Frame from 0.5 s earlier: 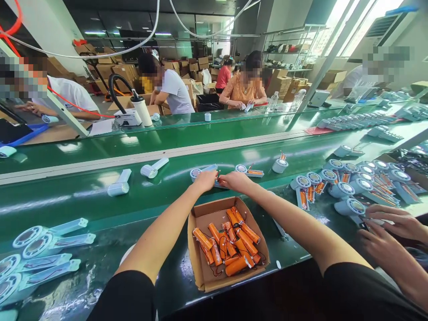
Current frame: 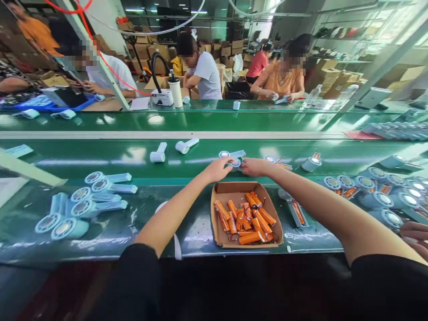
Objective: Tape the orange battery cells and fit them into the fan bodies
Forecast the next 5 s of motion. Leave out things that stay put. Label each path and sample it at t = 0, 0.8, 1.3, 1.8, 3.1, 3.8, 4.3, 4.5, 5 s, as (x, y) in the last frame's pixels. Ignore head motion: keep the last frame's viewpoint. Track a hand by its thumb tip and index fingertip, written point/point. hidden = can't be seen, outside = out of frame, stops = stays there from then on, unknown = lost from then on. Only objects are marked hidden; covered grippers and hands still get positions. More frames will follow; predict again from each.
light blue fan body: (237, 163) (277, 164) stops
white tape roll: (163, 210) (172, 208) (193, 227) (193, 227) (239, 203) (233, 222) (237, 224) (235, 220) (155, 209)
orange battery cell: hidden hidden (224, 194) (214, 217) (284, 197) (318, 211) (277, 217) (265, 223) (317, 202)
left hand: (230, 168)/(231, 165) (172, 221)/(177, 217) (183, 237)/(195, 231) (182, 237)/(197, 233) (240, 203)/(240, 192) (234, 225)/(229, 219) (243, 235)/(240, 232) (242, 235)/(240, 235) (162, 205)/(156, 200)
right hand: (240, 173)/(240, 168) (192, 282)/(201, 285) (222, 200)/(219, 189) (217, 232)/(211, 220) (286, 197)/(291, 187) (315, 215)/(323, 203) (276, 222)/(282, 206) (262, 228)/(266, 211) (325, 202)/(337, 196)

